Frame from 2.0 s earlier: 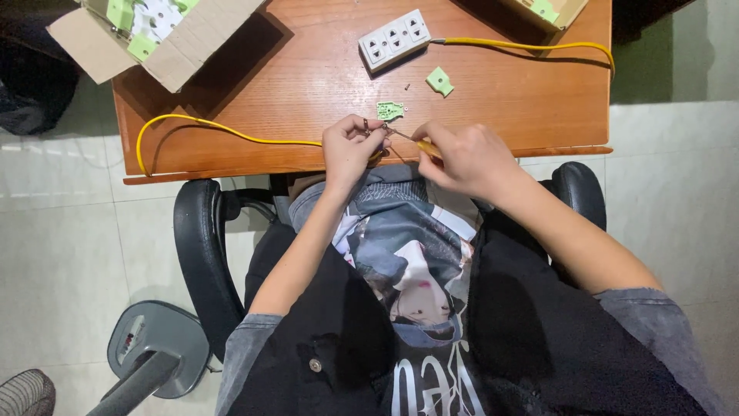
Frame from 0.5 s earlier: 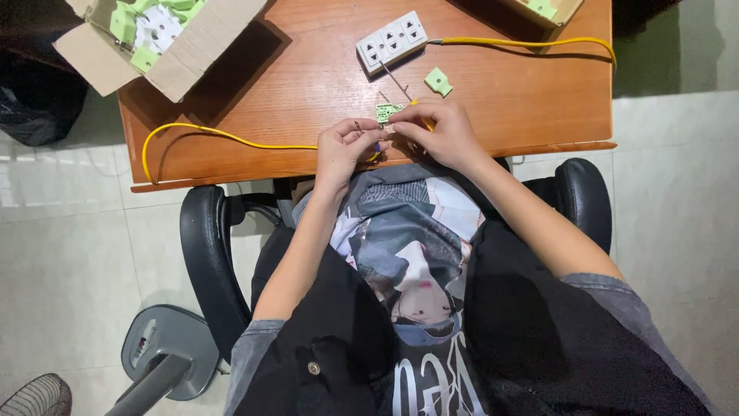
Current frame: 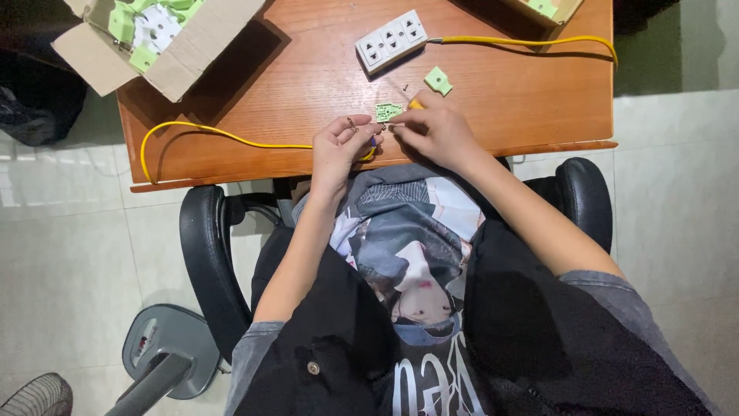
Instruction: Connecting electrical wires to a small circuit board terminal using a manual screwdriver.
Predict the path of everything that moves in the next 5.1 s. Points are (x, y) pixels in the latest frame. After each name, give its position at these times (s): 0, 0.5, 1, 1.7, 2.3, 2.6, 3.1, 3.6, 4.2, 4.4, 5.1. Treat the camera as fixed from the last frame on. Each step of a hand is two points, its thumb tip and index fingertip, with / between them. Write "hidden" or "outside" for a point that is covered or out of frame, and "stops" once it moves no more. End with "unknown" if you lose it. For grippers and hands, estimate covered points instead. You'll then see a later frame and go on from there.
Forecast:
screwdriver with yellow and red handle: (413, 104) (397, 108) (419, 104) (424, 102) (419, 105) (418, 106) (419, 109) (420, 111) (425, 111) stops
small metal plug terminals: (363, 127) (364, 127) (375, 128) (382, 121) (387, 128) (387, 129) (384, 129) (382, 127) (386, 130) (387, 131) (390, 135)
left hand: (375, 129)/(370, 118) (373, 133)/(359, 109) (388, 137)/(382, 124) (390, 133)/(384, 116) (396, 140)/(392, 124) (394, 142)/(392, 126) (392, 141)/(389, 129) (388, 137)/(386, 125) (392, 140)/(389, 127) (389, 141)/(387, 127) (386, 144)/(390, 133)
right hand: (397, 129)/(394, 121) (382, 131)/(383, 128) (395, 115)/(396, 107) (400, 112)/(400, 106) (399, 116)/(396, 115) (401, 117)/(399, 115) (398, 122)/(396, 114) (397, 118)/(393, 120) (398, 118)/(398, 119) (401, 119)/(398, 120) (402, 127)/(400, 129)

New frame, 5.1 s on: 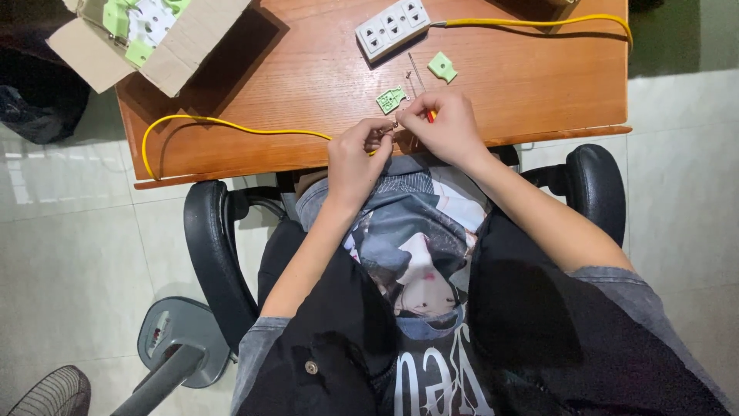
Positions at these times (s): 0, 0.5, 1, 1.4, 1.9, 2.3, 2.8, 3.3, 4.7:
left hand: (387, 136)/(391, 125) (385, 137)/(392, 123) (386, 134)/(383, 114) (389, 135)/(388, 119) (395, 147)/(384, 117) (393, 138)/(383, 109) (388, 129)/(378, 123) (393, 135)/(387, 121) (392, 132)/(391, 125)
right hand: (403, 118)/(402, 119) (402, 122)/(401, 123) (401, 121)/(401, 125) (398, 124)/(398, 125) (390, 126)/(391, 123) (392, 126)/(388, 121) (389, 120)/(386, 116) (395, 108)/(392, 105) (395, 115)/(390, 113)

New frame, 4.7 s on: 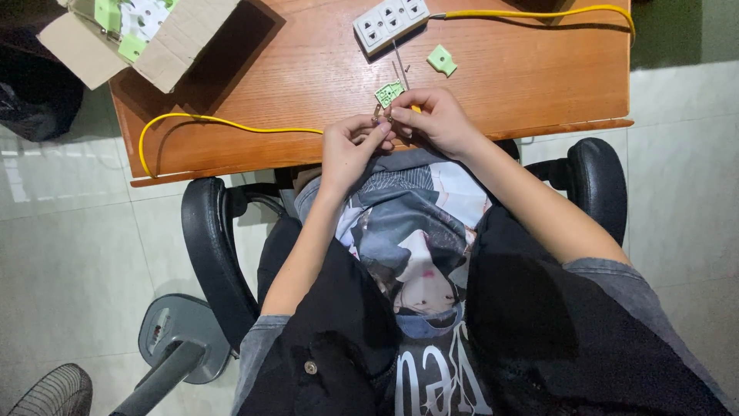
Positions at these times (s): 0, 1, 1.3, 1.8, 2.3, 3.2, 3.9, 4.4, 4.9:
screwdriver with yellow and red handle: (413, 103) (415, 103) (415, 105) (416, 108) (417, 105) (430, 142) (427, 143) (420, 143) (428, 142)
left hand: (389, 126)/(389, 120) (385, 117)/(381, 111) (385, 121)/(377, 101) (389, 125)/(385, 99) (387, 126)/(385, 109) (387, 132)/(387, 117) stops
right hand: (393, 109)/(388, 107) (387, 109)/(384, 102) (387, 108)/(384, 106) (388, 117)/(387, 114) (389, 107)/(388, 114) (422, 145)/(420, 141) (417, 145)/(420, 142) (412, 154)/(418, 142) (420, 141)/(429, 146)

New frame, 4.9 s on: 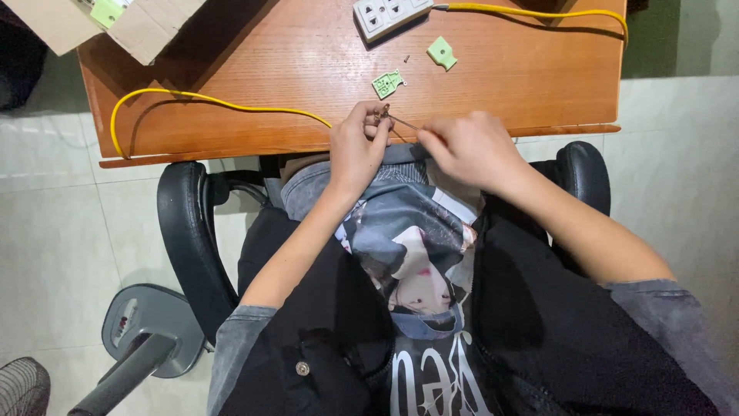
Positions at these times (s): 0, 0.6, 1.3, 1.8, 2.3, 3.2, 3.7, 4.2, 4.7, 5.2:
screwdriver with yellow and red handle: (430, 135) (429, 138) (428, 138) (437, 130) (437, 130) (446, 123) (445, 123) (440, 128) (442, 126) (442, 122)
left hand: (383, 122)/(385, 111) (385, 123)/(387, 111) (388, 123)/(388, 113) (389, 123)/(390, 112) (389, 121)/(389, 109) (386, 114)/(392, 100) stops
right hand: (422, 133)/(430, 139) (427, 138)/(443, 151) (423, 140)/(436, 138) (435, 140)/(449, 127) (434, 148)/(434, 121) (444, 131)/(439, 117) (443, 133)/(438, 119) (438, 134)/(432, 121) (439, 134)/(435, 121) (436, 125)/(434, 120)

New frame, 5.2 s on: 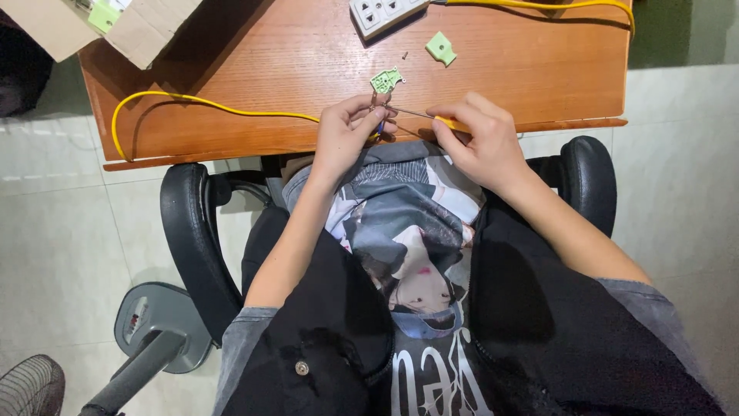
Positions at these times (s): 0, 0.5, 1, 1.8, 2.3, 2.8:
screwdriver with yellow and red handle: (440, 119) (436, 116) (441, 110) (430, 79) (423, 86) (424, 93)
right hand: (434, 122)/(432, 117) (435, 121)/(427, 98) (436, 113)/(435, 104) (396, 113)/(394, 103) (395, 114)/(395, 109) (397, 106)/(395, 104)

